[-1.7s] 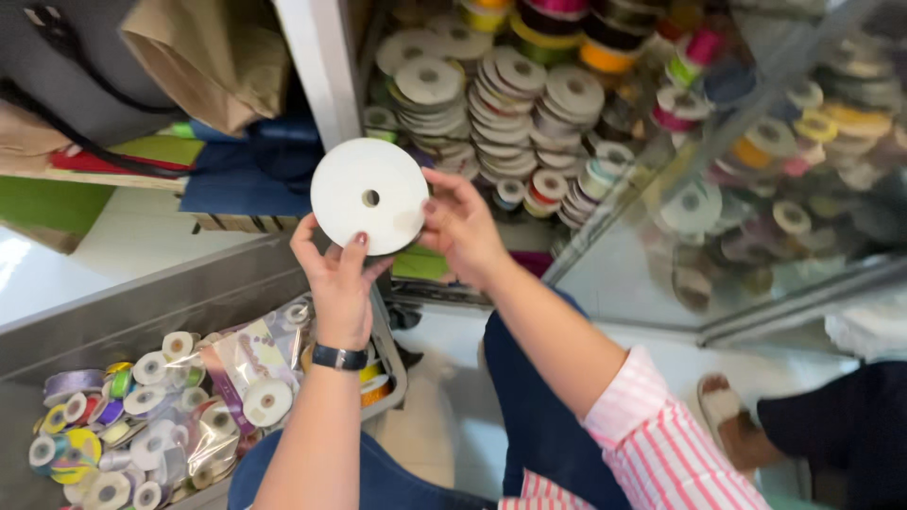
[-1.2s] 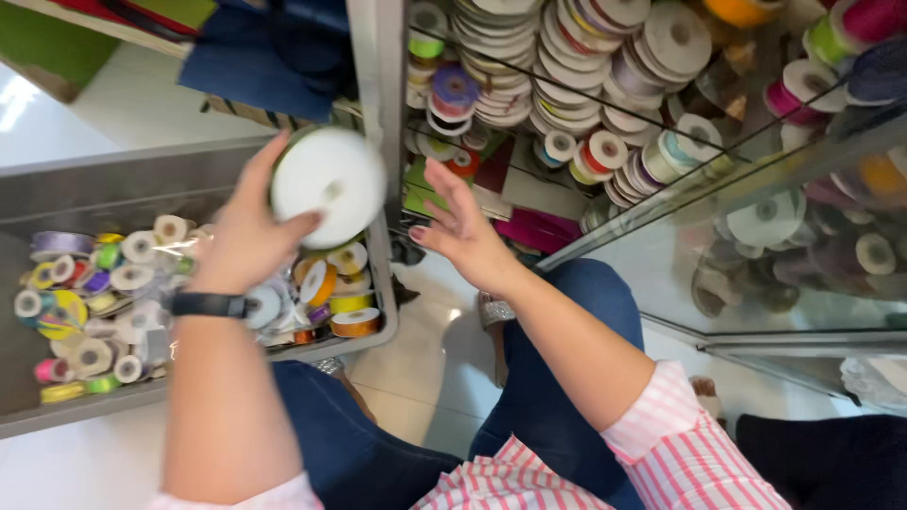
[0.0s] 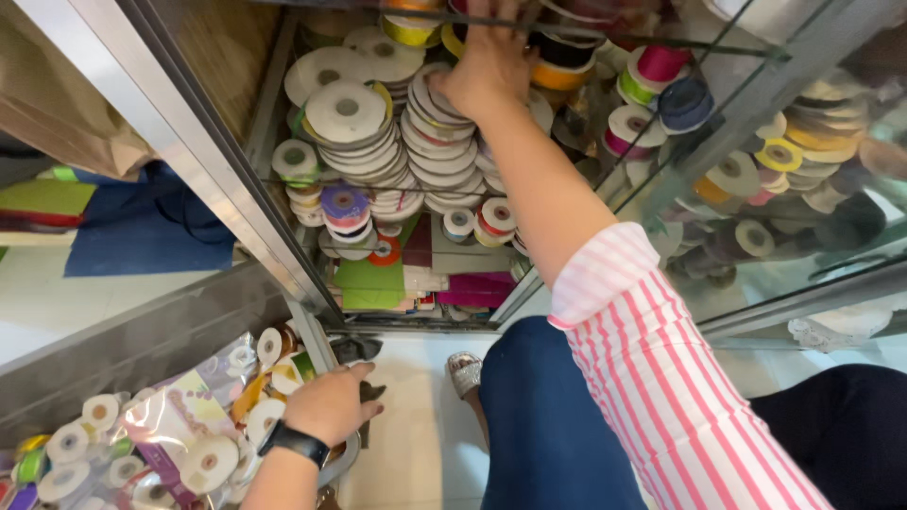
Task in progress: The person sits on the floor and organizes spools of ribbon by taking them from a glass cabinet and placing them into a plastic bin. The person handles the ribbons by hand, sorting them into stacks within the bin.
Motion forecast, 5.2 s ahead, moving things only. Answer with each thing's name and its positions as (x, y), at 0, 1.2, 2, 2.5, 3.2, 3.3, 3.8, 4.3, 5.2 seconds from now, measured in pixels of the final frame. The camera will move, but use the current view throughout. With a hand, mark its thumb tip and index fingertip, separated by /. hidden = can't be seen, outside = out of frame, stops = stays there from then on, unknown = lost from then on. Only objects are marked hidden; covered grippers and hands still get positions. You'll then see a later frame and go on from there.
white spool of orange ribbon: hidden hidden (447, 77) (445, 79) (326, 286) (292, 345) (285, 369) (278, 395) (278, 395)
white spool of magenta ribbon: hidden hidden (449, 138) (464, 134) (456, 124) (451, 137) (432, 129) (426, 139) (257, 304)
white spool of dark brown ribbon: hidden hidden (451, 173) (461, 167) (466, 164) (463, 167) (451, 161) (437, 190) (320, 336)
yellow spool of green ribbon: hidden hidden hidden hidden hidden hidden hidden (472, 192) (331, 241)
left hand: (381, 412)/(374, 372) (381, 402)/(374, 363) (401, 320)/(341, 261) (419, 100)/(392, 60) (347, 348)/(312, 280) (311, 391)/(289, 333) (300, 431)/(288, 367) (351, 312)/(296, 220) (261, 295)/(246, 262)
right hand: (429, 81)/outside (450, 58)/(470, 3) (454, 195)/(447, 103) (419, 196)/(506, 79) (429, 188)/(496, 99) (430, 185)/(500, 106) (424, 203)/(494, 94) (436, 222)/(457, 137) (351, 322)/(347, 203)

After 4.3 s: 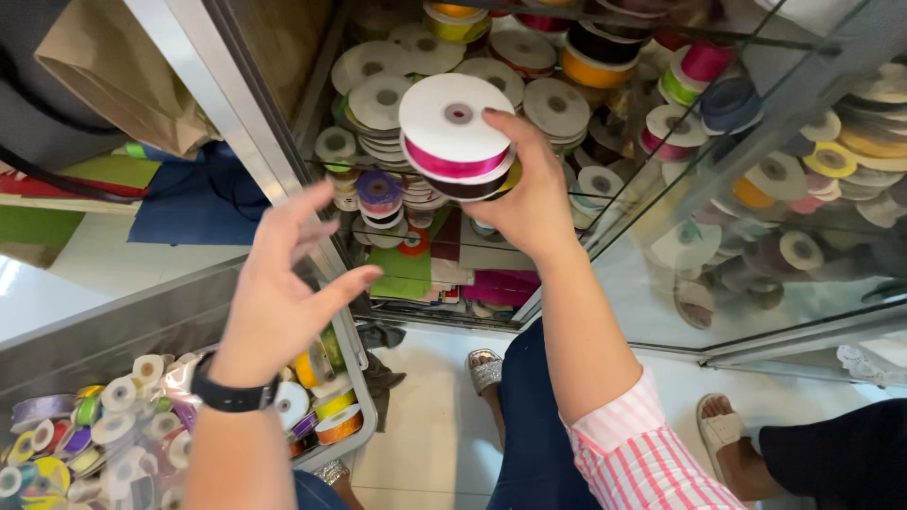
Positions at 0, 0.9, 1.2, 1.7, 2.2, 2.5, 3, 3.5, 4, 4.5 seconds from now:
white spool of magenta ribbon: (456, 125) (287, 262) (181, 267) (295, 395) (269, 392) (269, 392) (269, 392) hidden hidden hidden
white spool of dark brown ribbon: (465, 178) (345, 308) (326, 275) (315, 283) (302, 311) (307, 383) (314, 382) hidden hidden hidden
yellow spool of green ribbon: (499, 183) (362, 221) (351, 219) (338, 220) (342, 238) (359, 225) (325, 293) (320, 373) hidden hidden
left hand: (375, 287)/(331, 198) (295, 265)/(284, 234) (171, 263)/(155, 244) (310, 393)/(298, 365) (292, 343)/(292, 308) (312, 396)/(303, 368) (321, 325)/(309, 285) (322, 379)/(307, 360) (360, 357)/(357, 330) (375, 360)/(379, 320)
right hand: (462, 211)/(488, 128) (374, 298)/(379, 187) (365, 281)/(384, 180) (353, 279)/(368, 182) (357, 271)/(374, 190) (371, 246)/(391, 185) (340, 296)/(334, 250) (346, 288)/(341, 231) (406, 160)/(407, 103) (421, 40)/outside

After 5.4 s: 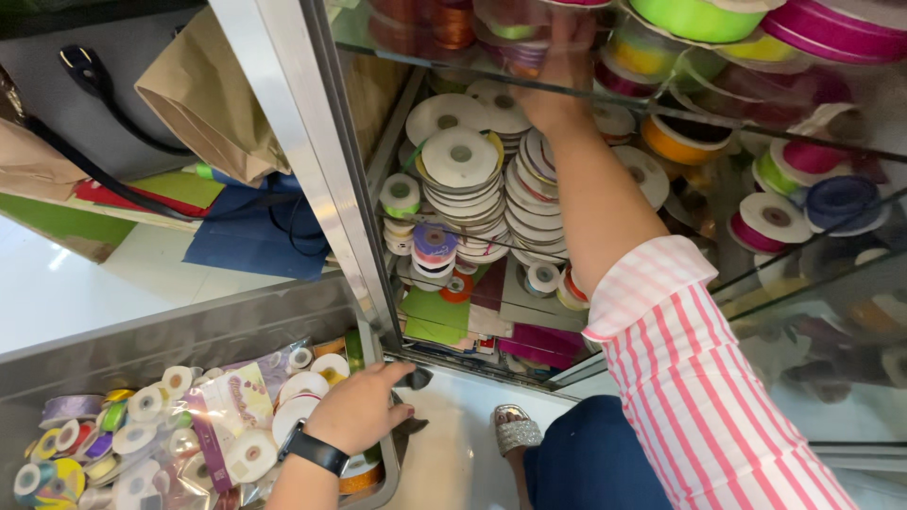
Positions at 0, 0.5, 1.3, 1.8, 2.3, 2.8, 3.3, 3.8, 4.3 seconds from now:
stack of white spools with a bent top: hidden (478, 138) (486, 193) (373, 371) (327, 372) (287, 393) (274, 413) (294, 458) hidden
small stack of orange and yellow ribbon spools: hidden (499, 201) (518, 253) (448, 334) (390, 401) (343, 417) (336, 423) (334, 419) (322, 394)
left hand: (410, 417)/(414, 374) (410, 358)/(403, 314) (377, 365)/(379, 286) (295, 388)/(345, 307) (272, 355)/(330, 317) (287, 370)/(278, 373) (281, 396)/(239, 402) (332, 390)/(302, 372) (342, 411)/(309, 386)
right hand: (514, 84)/(549, 11) (492, 207)/(511, 114) (488, 260)/(511, 173) (400, 411)/(401, 362) (356, 415)/(367, 338) (332, 452)/(324, 355) (339, 464)/(325, 379) (334, 463)/(328, 370) (319, 475)/(330, 374)

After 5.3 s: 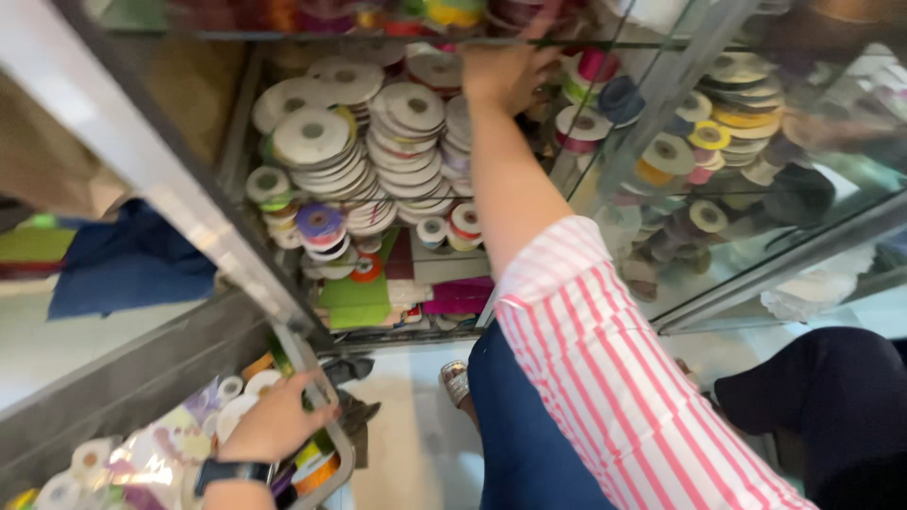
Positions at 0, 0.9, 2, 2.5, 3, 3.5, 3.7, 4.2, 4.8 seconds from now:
large white spool of orange ribbon: hidden hidden (402, 32) (387, 68) (228, 235) (142, 445) (159, 461) outside outside
white spool of neon yellow ribbon: hidden hidden (410, 87) (396, 114) (284, 215) (191, 410) (203, 429) (205, 455) hidden
white spool of maroon ribbon: hidden hidden (420, 123) (412, 137) (319, 217) (228, 416) (237, 426) (249, 435) (220, 409)
pair of black and orange ribbon spools: hidden hidden (434, 157) (424, 171) (352, 256) (252, 427) (263, 435) (277, 439) (265, 417)
left hand: (339, 414)/(320, 381) (364, 378)/(356, 333) (349, 61)/(332, 52) (344, 105)/(323, 91) (204, 292)/(179, 255) (112, 467)/(105, 450) (138, 477)/(122, 461) (224, 452)/(166, 431) (255, 417)/(174, 385)
right hand: (456, 42)/(556, 15) (476, 59)/(498, 50) (403, 181)/(448, 99) (394, 201)/(435, 116) (313, 296)/(338, 216) (271, 460)/(227, 396) (285, 461)/(233, 407) (304, 460)/(246, 425) (293, 441)/(242, 390)

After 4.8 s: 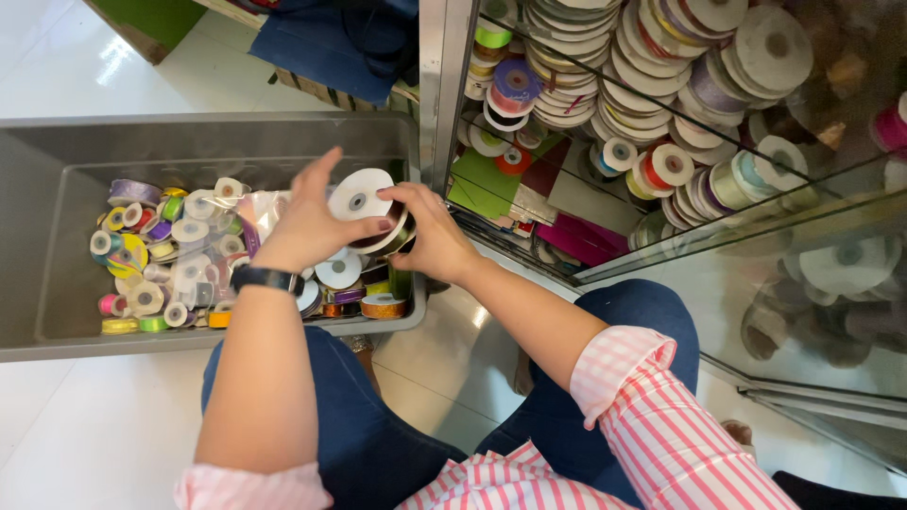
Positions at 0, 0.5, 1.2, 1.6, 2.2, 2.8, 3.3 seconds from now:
white spool of maroon ribbon: (363, 205) (343, 186) hidden hidden hidden hidden hidden
pair of black and orange ribbon spools: (390, 234) (402, 198) (403, 190) (375, 189) hidden hidden hidden
left hand: (394, 228)/(340, 163) (373, 210)/(328, 163) (353, 168)/(298, 140) (356, 167)/(310, 144) (407, 198)/(396, 170) (417, 202)/(407, 177) (429, 214)/(422, 186)
right hand: (398, 267)/(383, 200) (396, 240)/(400, 161) (395, 189)/(423, 162) (419, 170)/(416, 164) (466, 130)/(471, 89) (509, 194)/(511, 155) (549, 90)/(537, 50)

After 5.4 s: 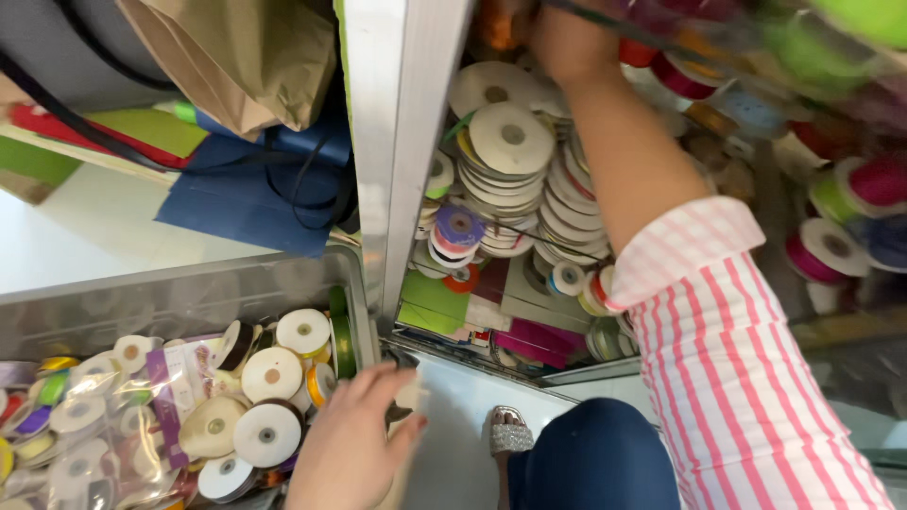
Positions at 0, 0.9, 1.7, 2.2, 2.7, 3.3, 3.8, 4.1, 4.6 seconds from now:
stack of small mint and orange ribbon spools: hidden (434, 194) (304, 379) (300, 331) (300, 331) (300, 331) (300, 331) (300, 331) hidden
stack of blue, yellow and dark ribbon spools: (751, 102) (751, 102) (751, 102) hidden hidden hidden (742, 104) (671, 93) (632, 116)
left hand: (421, 426)/(413, 379) (290, 374)/(365, 323) (298, 363)/(270, 361) (336, 376)/(325, 361) (416, 408)/(414, 373) (405, 397)/(407, 364) (400, 384)/(401, 353) (390, 388)/(393, 359) (392, 385)/(395, 358)
right hand: (529, 16)/(540, 17) (467, 298)/(480, 271) (319, 443)/(289, 416) (382, 397)/(355, 387) (746, 82)/(732, 75) (790, 93)/(750, 77) (726, 101)/(714, 87) (627, 127)/(618, 121) (527, 231)/(559, 191)

